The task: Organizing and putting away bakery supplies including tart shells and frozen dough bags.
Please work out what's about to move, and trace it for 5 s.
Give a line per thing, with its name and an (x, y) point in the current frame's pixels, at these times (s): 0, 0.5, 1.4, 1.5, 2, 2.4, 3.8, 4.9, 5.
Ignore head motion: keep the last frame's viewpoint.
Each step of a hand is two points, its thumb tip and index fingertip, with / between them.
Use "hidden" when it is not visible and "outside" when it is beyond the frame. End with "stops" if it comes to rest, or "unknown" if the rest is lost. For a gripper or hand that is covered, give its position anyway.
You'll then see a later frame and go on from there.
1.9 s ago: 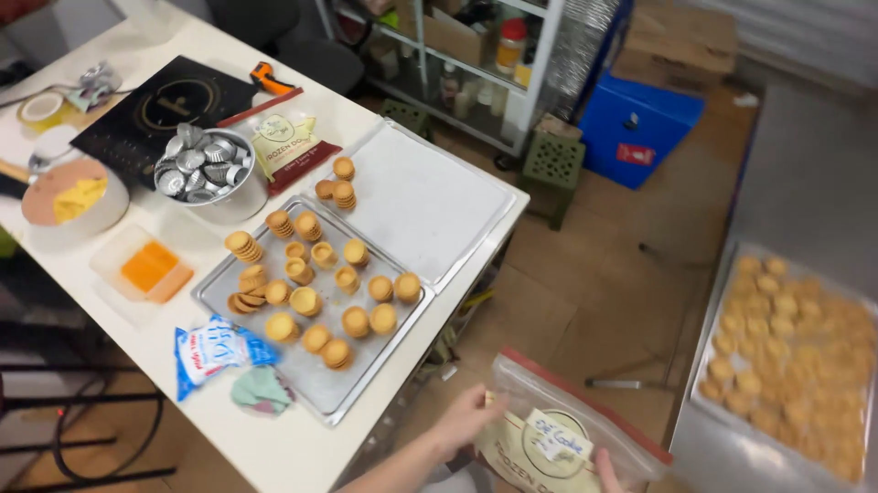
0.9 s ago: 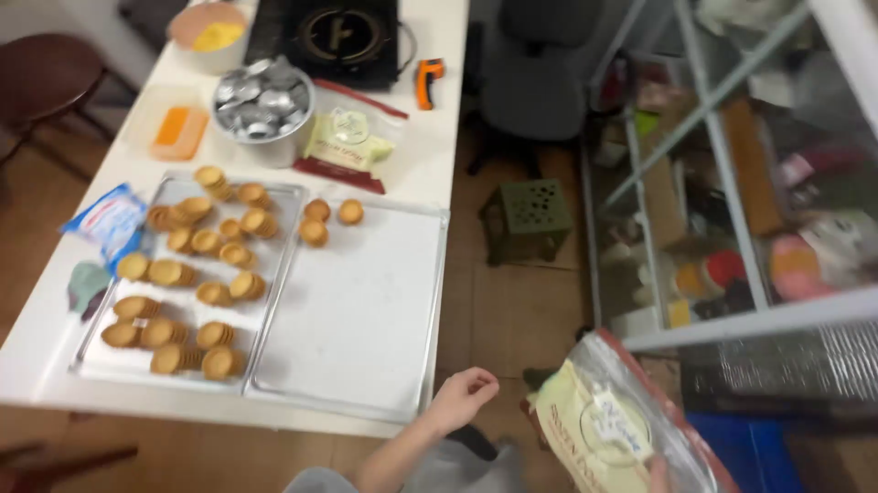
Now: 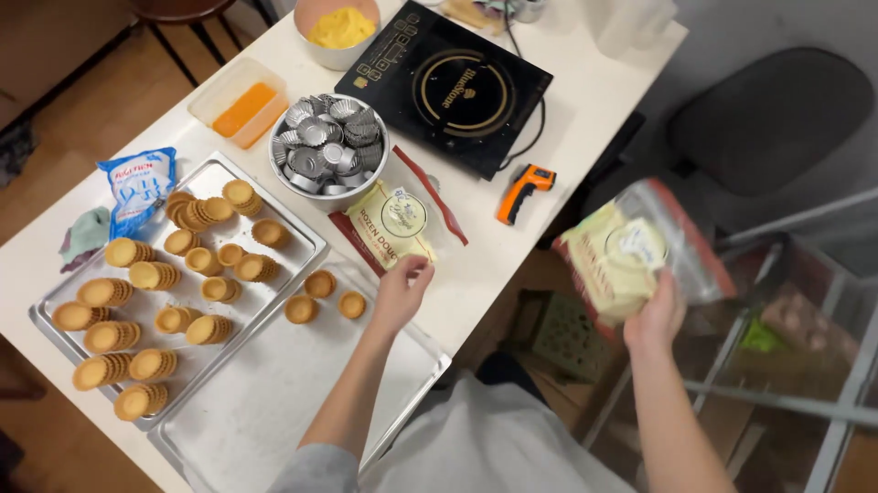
frozen dough zip bag with white handwritten label: (634, 255) (599, 86) outside outside outside (568, 93) (437, 133) stops
frozen dough zip bag for tart shells: (395, 219) (376, 215) (401, 218) (393, 229) (401, 229) (395, 223) (365, 269) (371, 285) (372, 288)
left hand: (432, 269)/(428, 262) (420, 204)/(415, 218) (427, 223)/(430, 235) (418, 235)/(421, 245) (404, 244)/(411, 259) (390, 239)/(398, 251) (290, 301)/(232, 289) (357, 323)/(340, 308) (360, 322)/(348, 307)
right hand: (667, 272)/(658, 262) (618, 116)/(611, 112) (411, 220)/(399, 196) (411, 225)/(395, 206) (464, 180)/(458, 180) (591, 120)/(603, 123) (386, 277)/(372, 259) (421, 273)/(427, 261) (417, 283)/(418, 270)

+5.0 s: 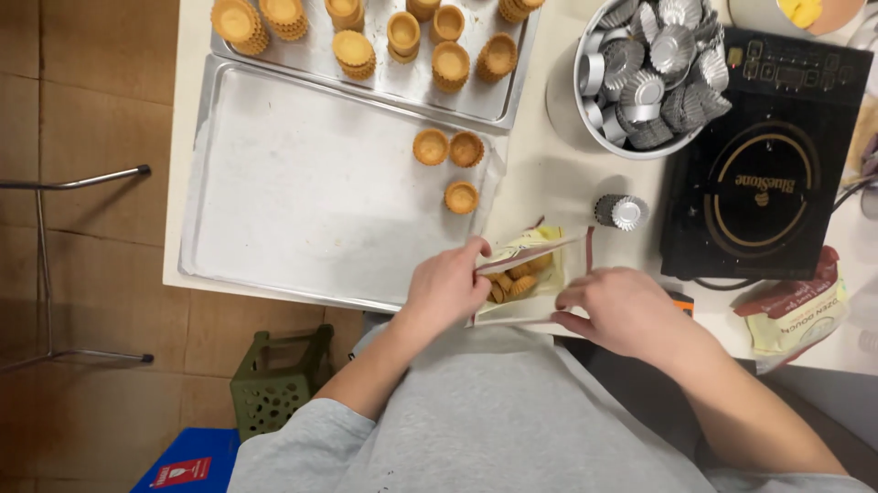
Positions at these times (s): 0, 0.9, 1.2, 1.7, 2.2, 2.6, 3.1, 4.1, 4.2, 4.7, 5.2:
frozen dough zip bag for tart shells: (524, 274) (526, 255) (525, 253) (522, 292) (525, 262) (534, 266) (539, 270) (526, 291) stops
tall stack of golden tart shells: (431, 147) (435, 151) (435, 155) (510, 246) (529, 293) (509, 283) (509, 286) hidden hidden hidden hidden
short stack of darker tart shells: (466, 149) (466, 149) (466, 149) (466, 149) (466, 149) (466, 149) (466, 149) (451, 158) (447, 160) (444, 166) (438, 199)
left hand: (479, 277)/(483, 254) (492, 276)/(492, 253) (490, 273)/(492, 250) (494, 281)/(489, 268) (493, 281)/(498, 259) (494, 288)/(499, 268) (490, 288)/(499, 268) (492, 306)/(499, 287) stops
right hand: (561, 320)/(573, 310) (441, 168)/(427, 139) (442, 167)/(425, 142) (532, 262)/(473, 234) (529, 317)/(509, 276) (507, 285)/(503, 269) (507, 302)/(518, 277) (438, 186)/(443, 138) (448, 181)/(442, 149) (453, 186)/(444, 150) (447, 221)/(431, 190)

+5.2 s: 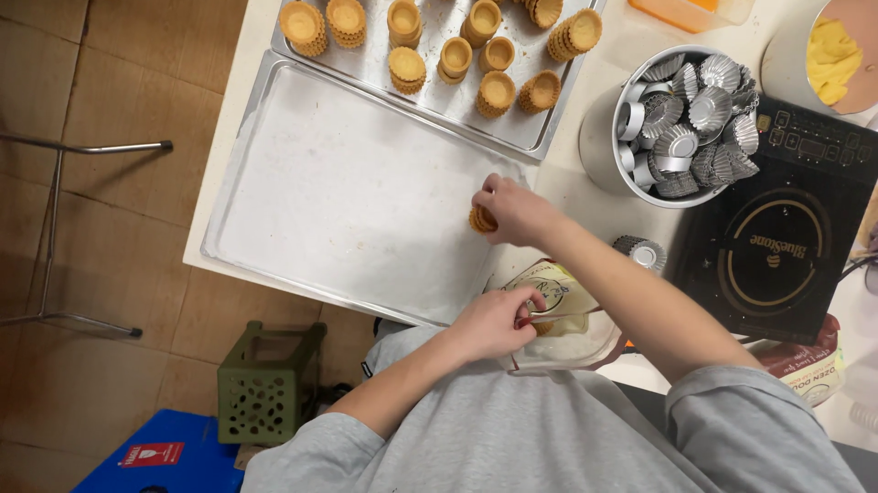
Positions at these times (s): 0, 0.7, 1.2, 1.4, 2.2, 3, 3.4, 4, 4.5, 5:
frozen dough zip bag for tart shells: (562, 318) (560, 313) (564, 313) (567, 314) (583, 294) (581, 291) (583, 299) (587, 302) (559, 324) (563, 320)
short stack of darker tart shells: (483, 215) (485, 215) (478, 224) (478, 221) (625, 343) (554, 315) (570, 310) (588, 313) (574, 323) (581, 320)
short stack of golden tart shells: (481, 223) (485, 225) (477, 234) (478, 234) (618, 333) (558, 320) (568, 323) (580, 325) (573, 333) (570, 327)
stack of golden fluted tart shells: (495, 93) (495, 93) (495, 93) (495, 93) (495, 93) (495, 93) (495, 93) (495, 93) (500, 96) (550, 81)
left hand: (528, 328)/(538, 310) (528, 326)/(537, 307) (530, 320)/(540, 302) (532, 320)/(540, 301) (539, 306)/(546, 288) (536, 311)/(545, 292) (533, 303)/(542, 286) (542, 305)/(546, 288) (543, 307)/(548, 291) (532, 305)/(538, 292)
right hand: (488, 236)/(475, 205) (476, 222)/(477, 204) (478, 247)/(473, 209) (477, 241)/(472, 212) (607, 346)/(572, 301) (537, 330)/(553, 305) (560, 339)/(570, 304) (545, 101)/(531, 118) (496, 88)/(493, 90) (530, 96)/(523, 85)

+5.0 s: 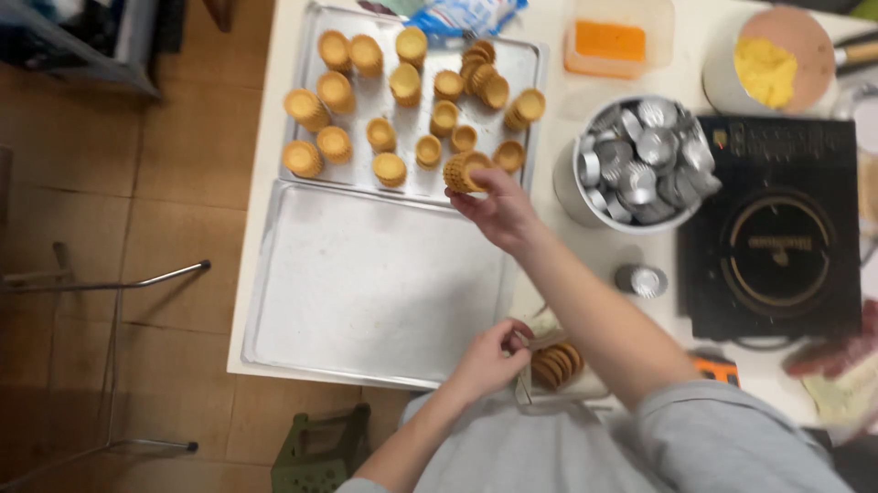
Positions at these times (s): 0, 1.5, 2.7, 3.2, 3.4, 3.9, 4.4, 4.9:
frozen dough zip bag for tart shells: (556, 362) (543, 353) (567, 336) (570, 338) (579, 332) (582, 320) (583, 312) (588, 309)
stack of golden fluted tart shells: (466, 173) (540, 363) hidden hidden hidden hidden hidden hidden
left hand: (524, 352)/(528, 338) (514, 344)/(512, 342) (510, 371)/(517, 358) (523, 358)/(523, 350) (531, 355)/(533, 349) (534, 336)/(529, 327) (536, 323)/(524, 315) (570, 340)/(583, 295)
right hand: (475, 173)/(471, 163) (544, 378)/(556, 330) (647, 306)/(641, 292) (630, 335)/(619, 311) (654, 328)/(652, 319) (656, 332)/(654, 323) (642, 320)/(642, 307) (637, 312)/(639, 304)

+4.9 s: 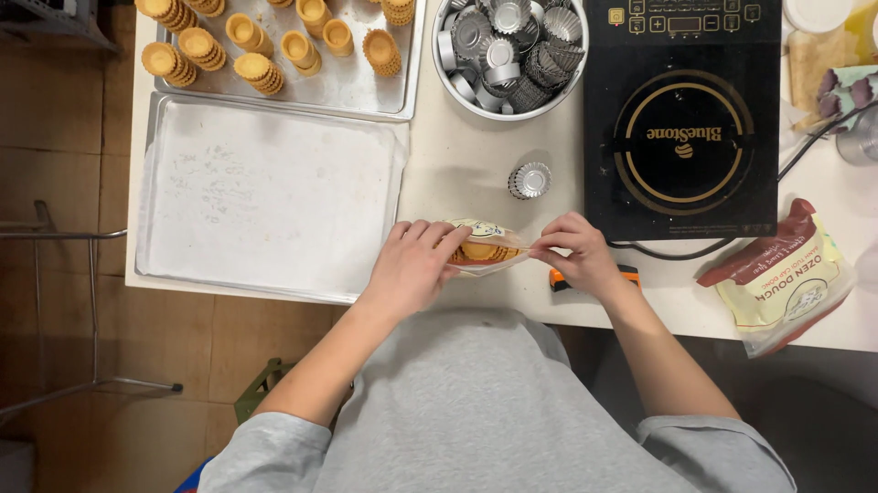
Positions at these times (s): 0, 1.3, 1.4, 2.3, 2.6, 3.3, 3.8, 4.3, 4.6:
frozen dough zip bag for tart shells: (477, 248) (447, 250) (441, 247) (487, 253) (487, 253) (460, 248) (443, 248) (431, 247) (423, 245)
left hand: (452, 275)/(464, 229) (506, 245)/(507, 240) (502, 251)/(511, 243) (466, 249)/(473, 244) (467, 252)/(472, 245) (401, 233)/(398, 228) (414, 226)/(418, 220) (414, 229)/(414, 222) (406, 230)/(405, 231)
right hand: (532, 256)/(534, 248) (528, 245)/(531, 237) (528, 246)/(531, 240) (524, 255)/(529, 250) (514, 255)/(519, 249) (504, 251)/(505, 237) (434, 235)/(439, 229) (424, 232)/(430, 229) (420, 236)/(424, 232)

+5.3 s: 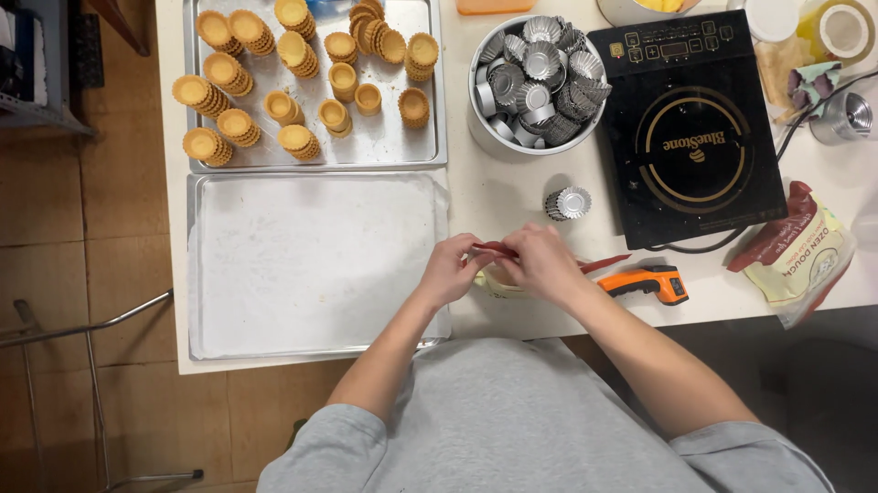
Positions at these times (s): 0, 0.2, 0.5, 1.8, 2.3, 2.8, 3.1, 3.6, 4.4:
frozen dough zip bag for tart shells: (501, 270) (497, 270) (497, 271) (560, 293) (559, 290) (561, 282) (562, 279) (560, 279) (570, 276)
left hand: (490, 254)/(493, 251) (481, 257)/(479, 256) (478, 263)/(476, 257) (566, 314)/(560, 303) (577, 307)/(563, 290) (566, 294)/(567, 295) (563, 292)/(569, 290) (568, 292)/(565, 286) (555, 313)/(550, 330)
right hand: (499, 262)/(502, 256) (508, 269)/(510, 262) (508, 271)/(508, 263) (588, 289)/(583, 286) (601, 289)/(586, 282) (591, 275)/(586, 276) (586, 272)/(587, 275) (588, 273)/(582, 275) (610, 239)/(608, 231)

